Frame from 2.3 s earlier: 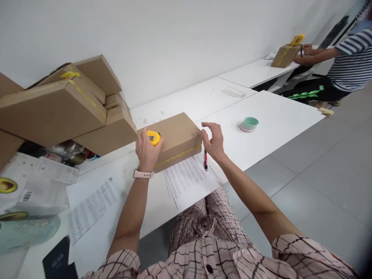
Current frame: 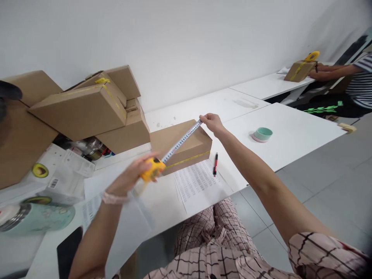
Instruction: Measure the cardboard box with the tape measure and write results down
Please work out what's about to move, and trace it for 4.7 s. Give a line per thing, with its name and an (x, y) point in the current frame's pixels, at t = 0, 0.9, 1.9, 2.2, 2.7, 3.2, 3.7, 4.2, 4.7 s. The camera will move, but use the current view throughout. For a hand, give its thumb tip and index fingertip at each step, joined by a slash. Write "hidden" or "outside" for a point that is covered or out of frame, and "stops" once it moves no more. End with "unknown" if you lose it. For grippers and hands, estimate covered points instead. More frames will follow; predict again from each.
cardboard box with yellow tape: (181, 146) (181, 146) (180, 144) (177, 137) (174, 135) (173, 137) (173, 139) (179, 150) (182, 146)
yellow tape measure: (153, 169) (200, 172) (149, 160) (154, 153) (192, 181) (196, 182) (196, 192) (200, 202) (206, 218)
left hand: (155, 164)/(162, 155) (199, 163)/(201, 166) (151, 157)/(146, 151) (157, 151)/(151, 143) (195, 180)/(192, 172) (200, 183)/(193, 173) (201, 200)/(194, 182) (206, 212)/(198, 193) (213, 237)/(194, 195)
right hand: (200, 117)/(202, 122) (177, 124)/(180, 127) (197, 123)/(196, 123) (189, 112)/(189, 117) (182, 108)/(184, 118) (177, 113)/(184, 118) (179, 114)/(185, 119) (203, 145)/(198, 144) (219, 185)/(213, 187)

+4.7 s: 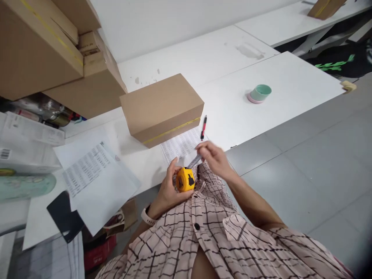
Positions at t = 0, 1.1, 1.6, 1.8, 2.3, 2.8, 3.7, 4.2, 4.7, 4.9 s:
yellow tape measure: (185, 180) (149, 103) stops
red and black pen: (203, 128) (223, 153) (182, 154) (182, 157) (183, 160) (183, 160) (185, 161) (186, 161) stops
left hand: (191, 192)/(176, 159) (179, 177)/(179, 169) stops
right hand: (200, 150)/(195, 152) (222, 144)/(217, 138) (175, 157)/(177, 156) (176, 160)/(182, 164) (176, 161)/(183, 166) stops

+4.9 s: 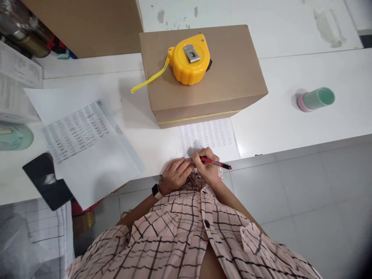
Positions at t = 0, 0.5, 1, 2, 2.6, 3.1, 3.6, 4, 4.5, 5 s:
yellow tape measure: (190, 60) (190, 60) (190, 60) (190, 60) (188, 61) (206, 70) (183, 57) (102, 70) (108, 69) (107, 66)
red and black pen: (213, 163) (213, 162) (213, 162) (235, 149) (229, 137) (236, 141) stops
left hand: (190, 170)/(195, 164) (189, 169)/(195, 164) (189, 169)/(196, 164) (189, 169)/(195, 165) (202, 83)/(198, 35) (238, 6)/(223, 36) outside/(193, 26) (79, 31)/(100, 54) (92, 34)/(108, 56) (93, 34)/(111, 51)
right hand: (194, 153)/(201, 161) (194, 153)/(200, 161) (195, 153)/(202, 161) (226, 137)/(226, 136) (240, 133)/(237, 122) (321, 32)/(269, 49) outside/(227, 23) (275, 23)/(279, 25) (248, 45)/(246, 62) (246, 47)/(255, 67)

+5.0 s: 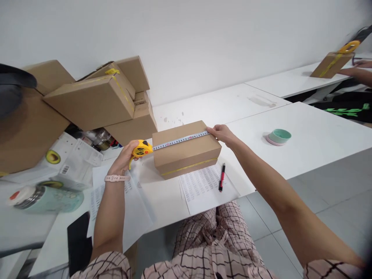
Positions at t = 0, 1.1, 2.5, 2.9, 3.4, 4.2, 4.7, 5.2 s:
cardboard box with yellow tape: (186, 149) (186, 149) (177, 131) (178, 132) (177, 132) (176, 132) (176, 133) (183, 144)
yellow tape measure: (142, 149) (210, 193) (161, 157) (198, 179) (201, 180) (201, 182) (200, 186) (199, 202)
left hand: (140, 142)/(144, 143) (209, 187)/(211, 181) (170, 156)/(162, 149) (207, 178)/(202, 171) (210, 183)/(202, 172) (210, 185)/(201, 172) (209, 191)/(199, 175) (208, 209)/(196, 188)
right hand: (206, 128)/(215, 134) (181, 125)/(185, 127) (193, 107)/(188, 111) (190, 105)/(189, 114) (184, 107)/(189, 114) (184, 107)/(189, 113) (188, 104)/(189, 112) (200, 143)/(197, 141)

